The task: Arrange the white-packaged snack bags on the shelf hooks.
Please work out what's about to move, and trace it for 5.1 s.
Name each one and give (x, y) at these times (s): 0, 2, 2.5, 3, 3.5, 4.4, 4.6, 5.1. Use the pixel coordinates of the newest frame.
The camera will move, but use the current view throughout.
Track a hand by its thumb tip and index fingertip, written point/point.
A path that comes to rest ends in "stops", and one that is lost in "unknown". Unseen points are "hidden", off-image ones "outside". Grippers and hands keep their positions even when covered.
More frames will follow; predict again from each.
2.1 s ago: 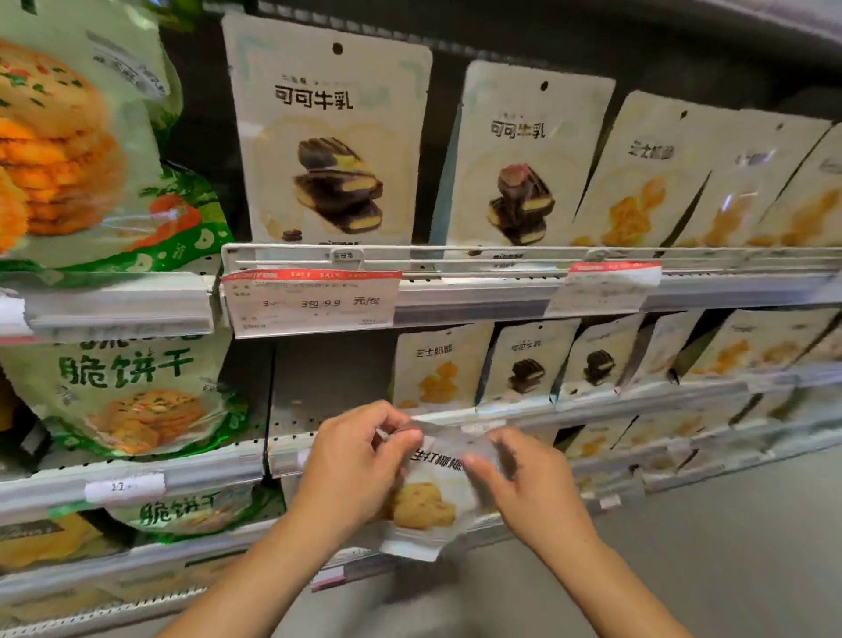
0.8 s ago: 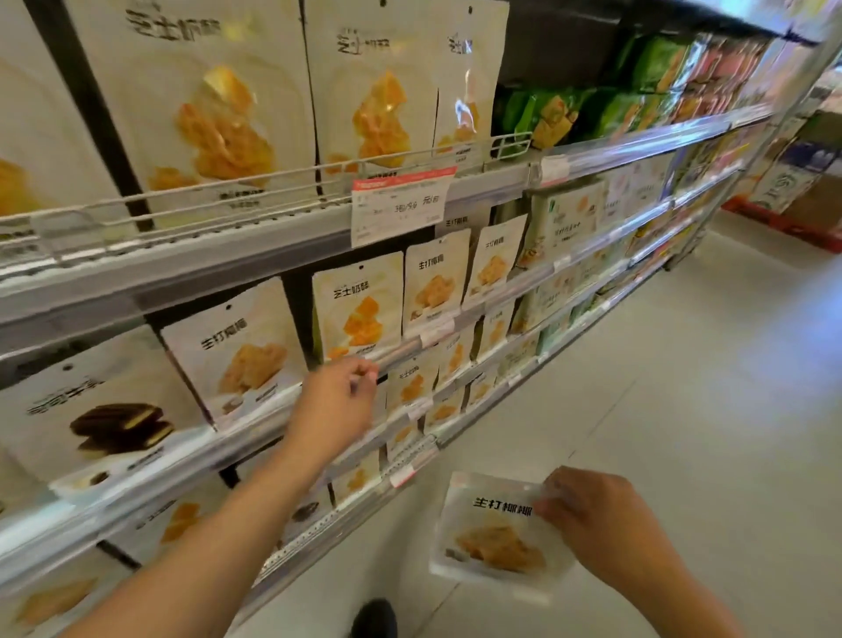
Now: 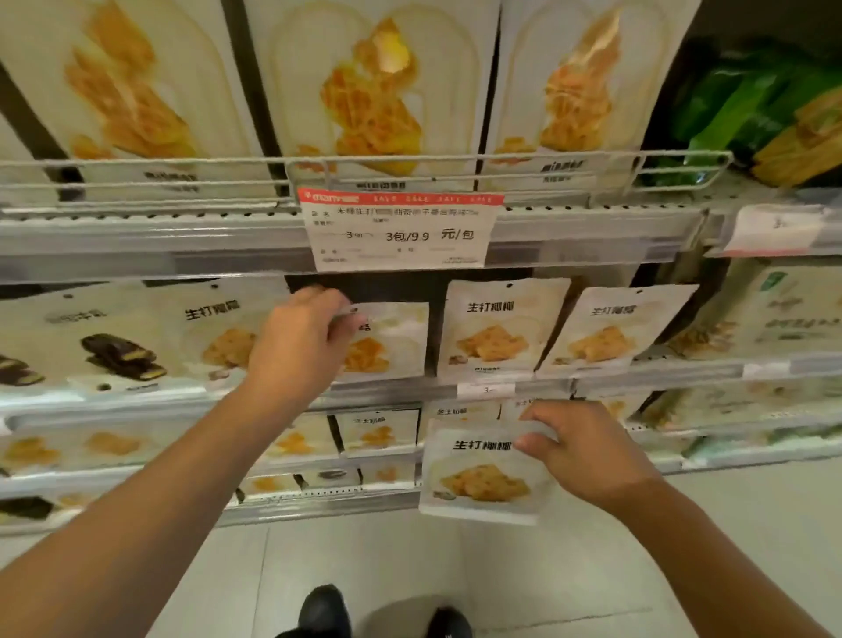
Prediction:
white coconut cracker bag: (484, 471) (359, 337) (371, 333) stops
white cheese snack bag: (375, 342) (186, 491) (218, 493) outside outside outside outside outside
left hand: (355, 312)/(348, 322) (168, 445)/(160, 465) (203, 448)/(198, 453) outside outside outside outside outside
right hand: (513, 433)/(515, 436) (371, 297)/(394, 293) (305, 403)/(290, 368) (134, 574)/(154, 577) outside outside outside outside

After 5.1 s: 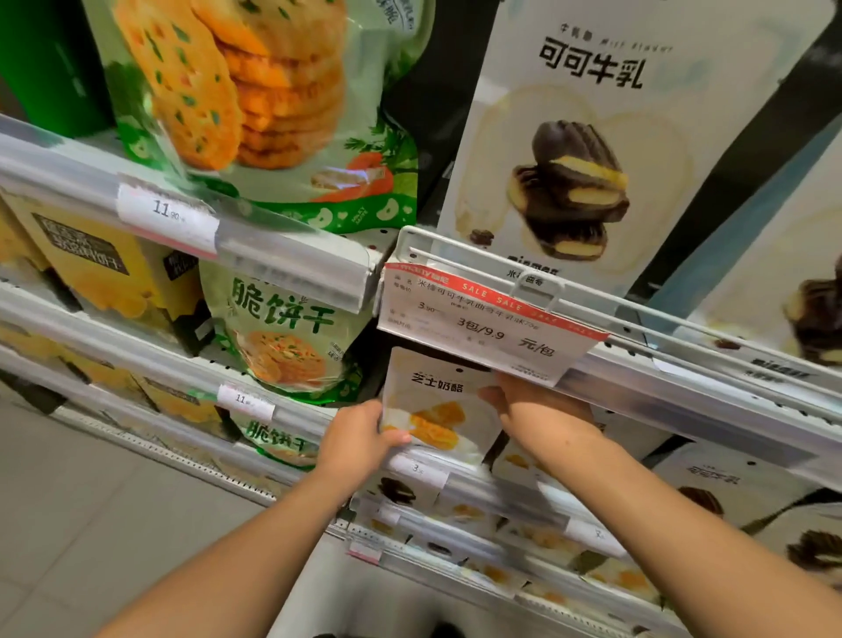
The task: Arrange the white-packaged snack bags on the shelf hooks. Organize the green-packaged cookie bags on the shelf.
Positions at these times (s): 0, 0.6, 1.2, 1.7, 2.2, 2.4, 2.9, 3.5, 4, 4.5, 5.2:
left hand: (410, 432)/(387, 426) (475, 508)/(477, 526) outside outside outside outside outside outside outside outside outside
right hand: (480, 396)/(486, 423) (665, 620)/(674, 588) unknown

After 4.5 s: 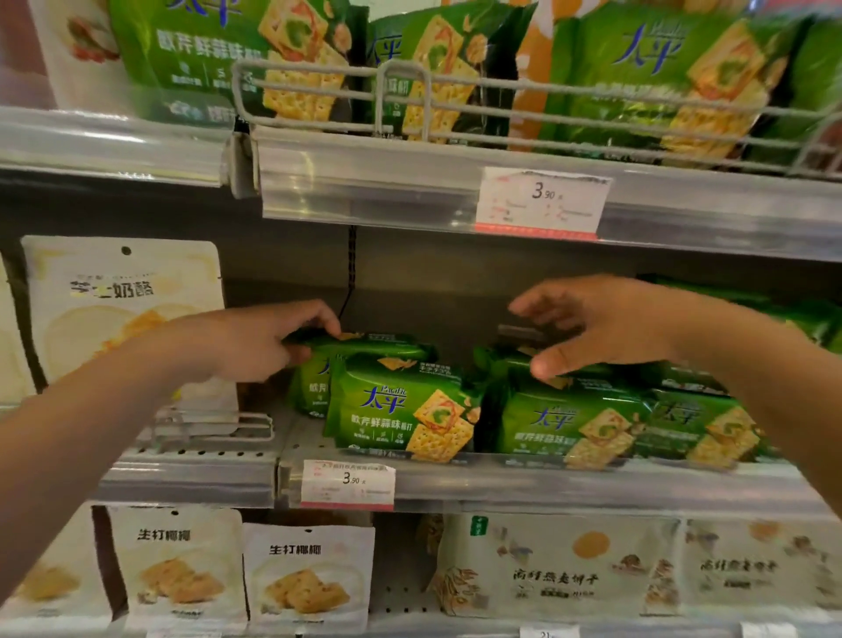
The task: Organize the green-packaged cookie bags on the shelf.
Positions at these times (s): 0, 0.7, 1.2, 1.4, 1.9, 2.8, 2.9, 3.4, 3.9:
green cracker pack: (353, 366) (441, 358) (418, 357) stops
green cracker pack: (403, 412) (421, 413) (425, 413) (416, 381) stops
green cracker pack: (239, 58) (239, 58) (239, 58) (239, 58) (239, 58) (276, 76) (279, 77) (290, 88) (307, 84)
green cracker pack: (441, 72) (441, 72) (441, 72) (441, 72) (441, 72) (441, 91) (446, 73) outside (451, 72)
left hand: (315, 348)/(341, 341) (442, 415)/(452, 346) (432, 424)/(442, 304) (437, 332)/(426, 262) (329, 128)/(331, 76) (236, 47)/outside (243, 54)/outside (246, 58)/outside (312, 5)/outside
right hand: (531, 380)/(501, 317) (534, 433)/(502, 339) (545, 452)/(500, 330) (544, 410)/(468, 298) (425, 74)/(417, 60) (414, 51)/(436, 24) (432, 19)/outside outside (478, 18)/outside

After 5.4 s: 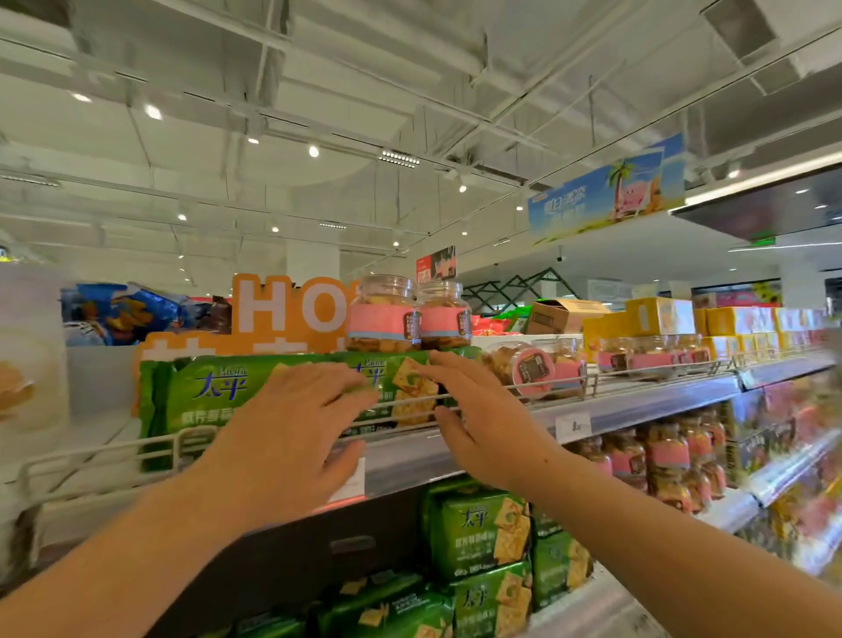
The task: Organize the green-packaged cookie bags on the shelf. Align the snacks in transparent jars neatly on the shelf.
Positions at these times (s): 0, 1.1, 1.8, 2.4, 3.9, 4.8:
clear cookie jar with pink label: (384, 314) (384, 314) (392, 319) (547, 308) (625, 336) (609, 365)
clear cookie jar with pink label: (443, 316) (443, 316) (447, 317) (605, 311) (669, 330) (648, 361)
left hand: (360, 449)/(370, 397) (430, 330)/(398, 367) (422, 284)/(403, 284) (565, 272)/(552, 253) (652, 316)/(634, 307) (637, 349)/(626, 338)
right hand: (433, 404)/(415, 359) (489, 356)/(498, 378) (434, 285)/(445, 282) (614, 274)/(597, 265) (665, 304)/(656, 308) (638, 338)/(622, 333)

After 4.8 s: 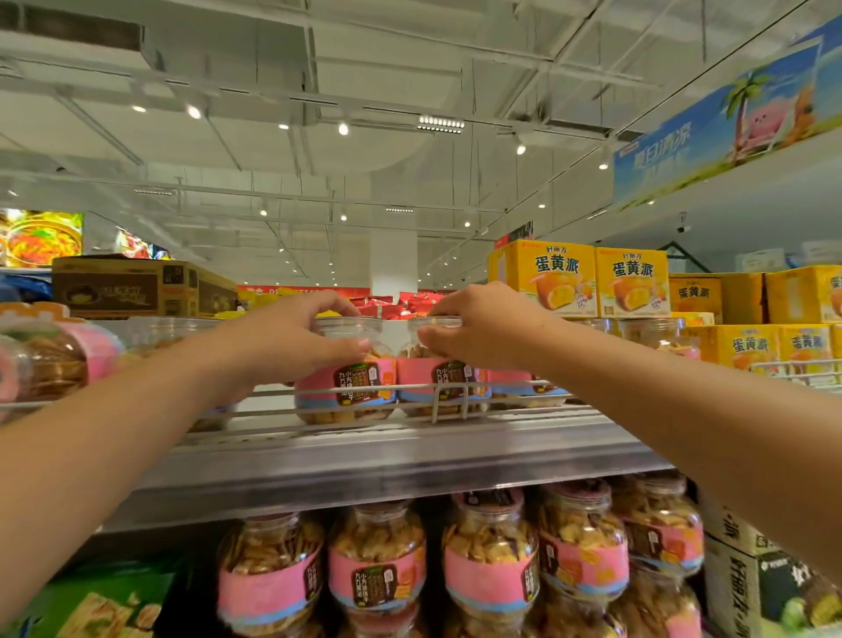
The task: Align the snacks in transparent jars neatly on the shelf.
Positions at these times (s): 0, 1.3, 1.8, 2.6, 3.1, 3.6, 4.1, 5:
clear cookie jar with pink label: (11, 372) (25, 380) (39, 382) (57, 382) (92, 231) (342, 263) stops
clear cookie jar with pink label: (184, 372) (177, 377) (179, 379) (175, 378) (241, 228) (444, 257) (441, 272) (439, 270)
left hand: (376, 343)/(369, 321) (9, 374)/(12, 333) (53, 306)/(36, 309) (73, 330)/(81, 319) (101, 168)/(97, 152) (380, 218)/(355, 211) (377, 226)/(361, 229) (516, 423)/(528, 376)
right hand: (415, 321)/(422, 313) (110, 326)/(137, 306) (121, 330)/(140, 325) (110, 333)/(140, 332) (191, 164)/(217, 167) (408, 213)/(418, 222) (410, 230)/(417, 239) (565, 384)/(543, 348)

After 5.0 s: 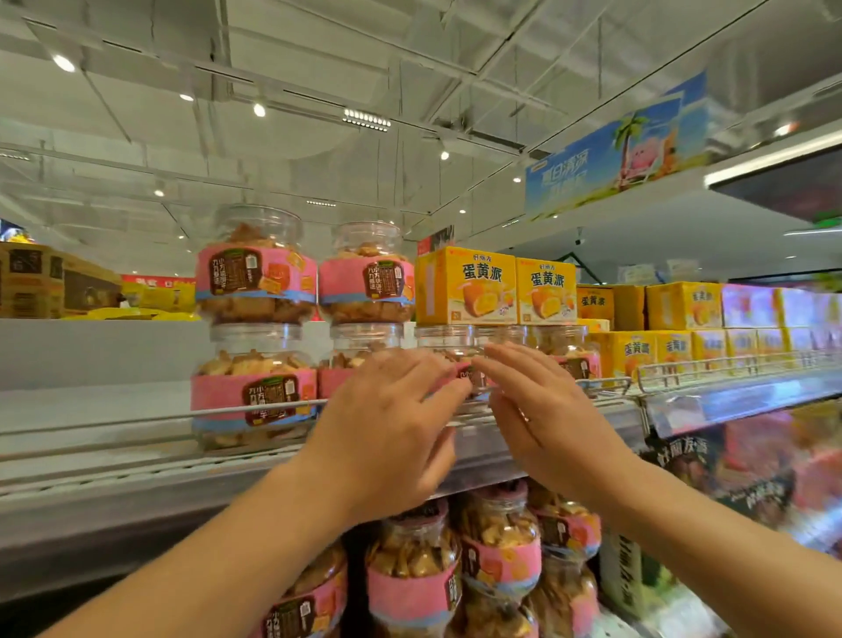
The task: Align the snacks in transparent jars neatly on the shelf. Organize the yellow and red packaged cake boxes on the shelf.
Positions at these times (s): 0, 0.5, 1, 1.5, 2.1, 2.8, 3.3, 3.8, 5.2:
yellow egg-yolk pie box: (468, 287) (468, 287) (468, 287) (468, 287) (474, 289) (587, 277) (669, 282) (608, 288) (609, 304)
yellow egg-yolk pie box: (546, 292) (546, 292) (546, 292) (546, 292) (547, 289) (670, 278) (747, 274) (671, 284) (655, 304)
left hand: (446, 434)/(458, 386) (483, 436)/(456, 398) (554, 433)/(522, 399) (564, 372)/(537, 374) (501, 290)/(477, 245) (596, 295)/(591, 230) (682, 296)/(676, 242) (636, 287)/(616, 251) (645, 308)/(635, 268)
right hand: (493, 393)/(472, 357) (578, 399)/(554, 376) (617, 403)/(589, 371) (610, 357)/(583, 349) (548, 303)/(547, 252) (687, 310)/(666, 232) (762, 296)/(746, 225) (680, 285)/(663, 252) (669, 304)/(657, 289)

